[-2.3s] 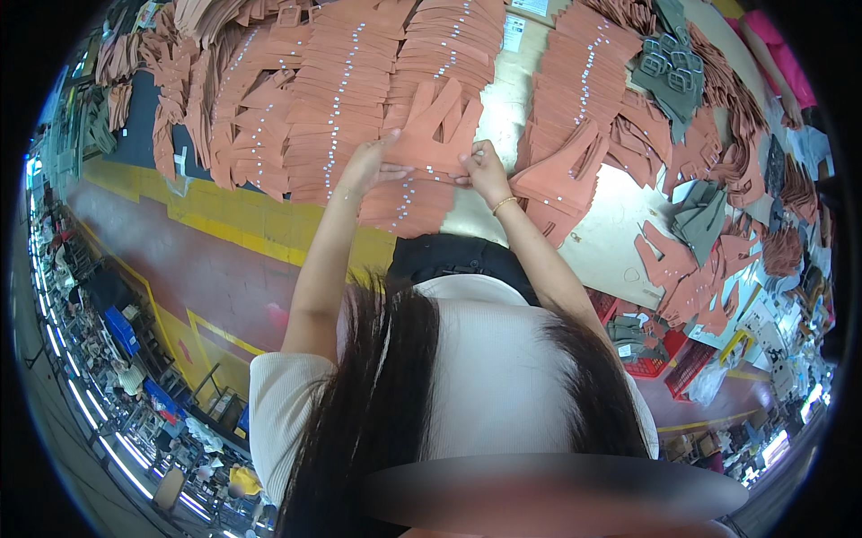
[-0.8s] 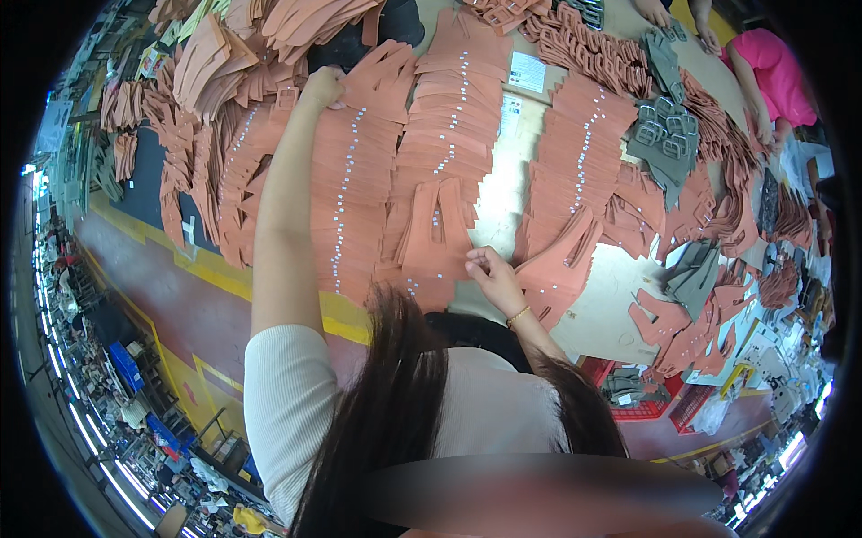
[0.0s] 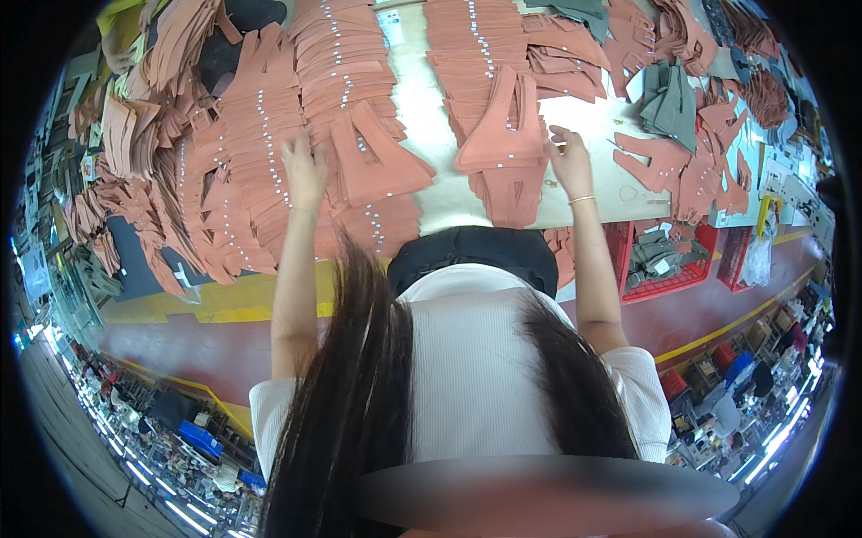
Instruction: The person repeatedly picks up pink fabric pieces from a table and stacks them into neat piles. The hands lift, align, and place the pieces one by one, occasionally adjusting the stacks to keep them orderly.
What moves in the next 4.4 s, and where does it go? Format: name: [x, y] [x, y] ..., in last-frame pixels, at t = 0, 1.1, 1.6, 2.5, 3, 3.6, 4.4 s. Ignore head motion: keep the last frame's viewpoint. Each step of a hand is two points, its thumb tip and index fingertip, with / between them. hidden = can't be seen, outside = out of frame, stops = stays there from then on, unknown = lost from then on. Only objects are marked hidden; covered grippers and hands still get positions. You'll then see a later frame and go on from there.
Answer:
pink forked fabric piece: [501, 137] [384, 130] [390, 167] [295, 43] [270, 60] [260, 67] [260, 67]
pink forked fabric piece: [374, 164] [380, 175] [371, 162] [293, 42] [267, 59] hidden hidden
left hand: [319, 149]/[307, 130] [341, 177]/[354, 181] [354, 181]/[357, 184] [266, 62]/[265, 57] [249, 79]/[248, 75] [242, 83]/[227, 79] [355, 182]/[354, 180]
right hand: [546, 142]/[553, 128] [433, 133]/[438, 125] [417, 167]/[423, 160] [437, 214]/[428, 183] [437, 192]/[429, 166] [452, 183]/[447, 160] [531, 155]/[544, 131]

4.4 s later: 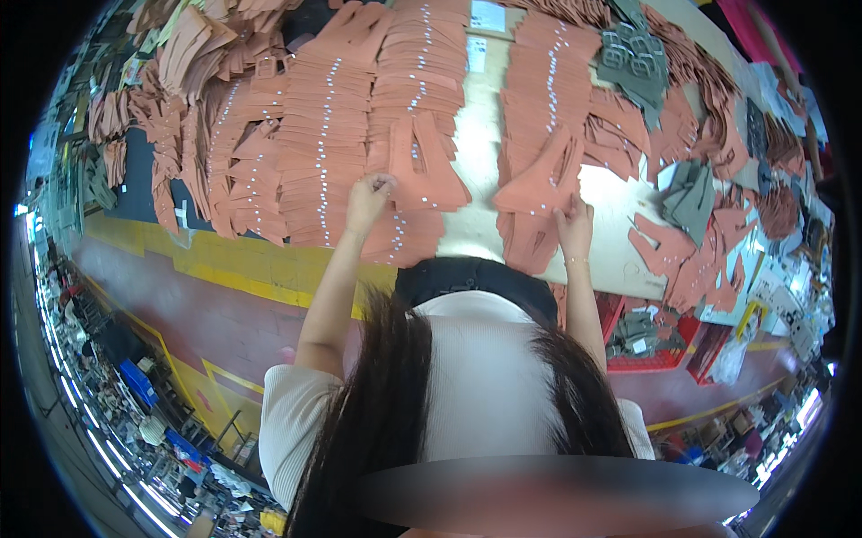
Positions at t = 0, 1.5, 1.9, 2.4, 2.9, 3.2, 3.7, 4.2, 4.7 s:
pink forked fabric piece: [541, 183] [487, 146] [431, 172] [437, 169] [377, 26] [354, 34] stops
pink forked fabric piece: [424, 179] [422, 180] [412, 163] [428, 162] [367, 21] [345, 32] hidden hidden hidden
left hand: [392, 184]/[391, 182] [384, 169]/[387, 178] [375, 163]/[380, 178] [412, 174]/[405, 163] [344, 29]/[342, 26] [326, 43]/[326, 40] [320, 43]/[302, 30] [380, 168]/[375, 165] [394, 192]/[382, 180]
right hand: [557, 211]/[575, 194] [521, 167]/[516, 161] [451, 189]/[449, 187] [448, 207]/[457, 210] [443, 236]/[448, 232] [434, 235]/[437, 229] [436, 232]/[439, 225] [558, 202]/[576, 191] [548, 202]/[572, 197]

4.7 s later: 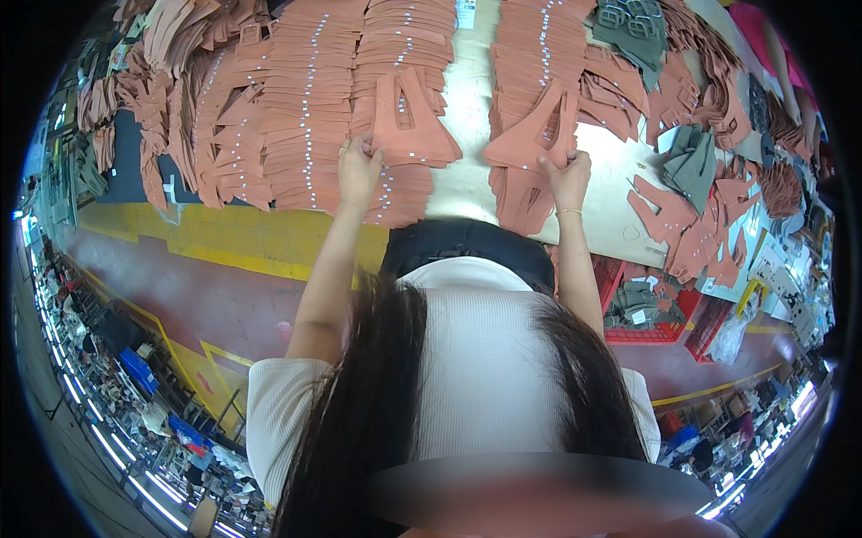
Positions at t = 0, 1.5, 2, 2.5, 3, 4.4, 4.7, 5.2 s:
pink forked fabric piece: [535, 139] [421, 119] outside [344, 1] [333, 3] hidden hidden hidden
pink forked fabric piece: [409, 133] [412, 110] outside outside hidden hidden hidden hidden
pink forked fabric piece: hidden [536, 134] [536, 134] [536, 134] [536, 134] [539, 138] [539, 116] [540, 117]
pink forked fabric piece: hidden hidden [410, 138] [410, 138] [410, 138] [413, 113] [412, 114] [449, 72]
left hand: [381, 150]/[369, 138] [393, 122]/[390, 108] outside [311, 5]/[307, 1] [334, 52]/[324, 40] [392, 125]/[375, 128] [392, 131]/[378, 131] [416, 85]/[403, 82]
right hand: [543, 160]/[569, 156] [448, 158]/[464, 141] [440, 161]/[441, 147] [435, 155]/[435, 143] [552, 132]/[552, 126] [570, 135]/[577, 133] [567, 125]/[570, 120] [565, 143]/[570, 139]

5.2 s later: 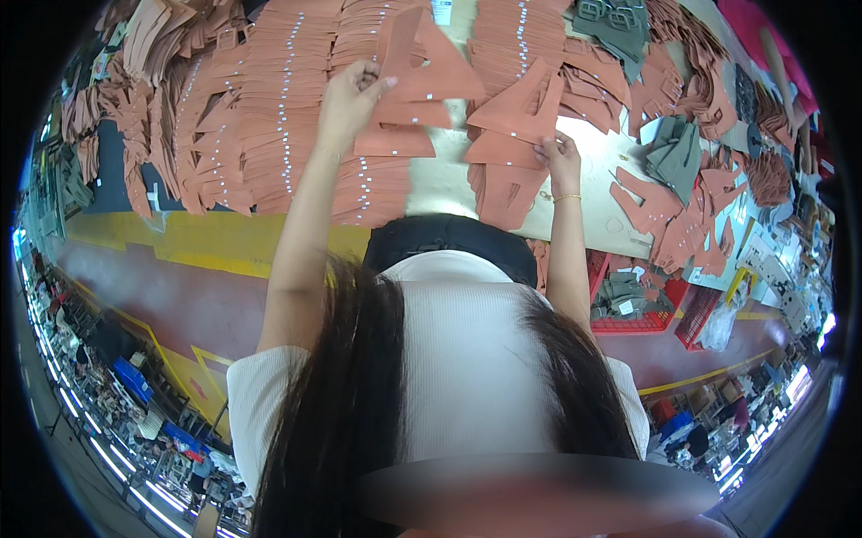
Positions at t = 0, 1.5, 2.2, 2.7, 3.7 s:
pink forked fabric piece: [519, 112] [396, 127] [389, 157] outside outside
pink forked fabric piece: [424, 70] [373, 81] stops
pink forked fabric piece: [397, 139] [381, 132] [376, 169] outside hidden
pink forked fabric piece: [505, 149] [505, 149] [515, 135] [519, 140] [409, 69]
left hand: [391, 84]/[378, 82] [370, 145]/[368, 145] [359, 158]/[361, 143] outside outside/[272, 4]
right hand: [545, 137]/[550, 133] [423, 153]/[434, 137] [528, 159]/[550, 144] [530, 167]/[552, 149] [479, 73]/[491, 64]

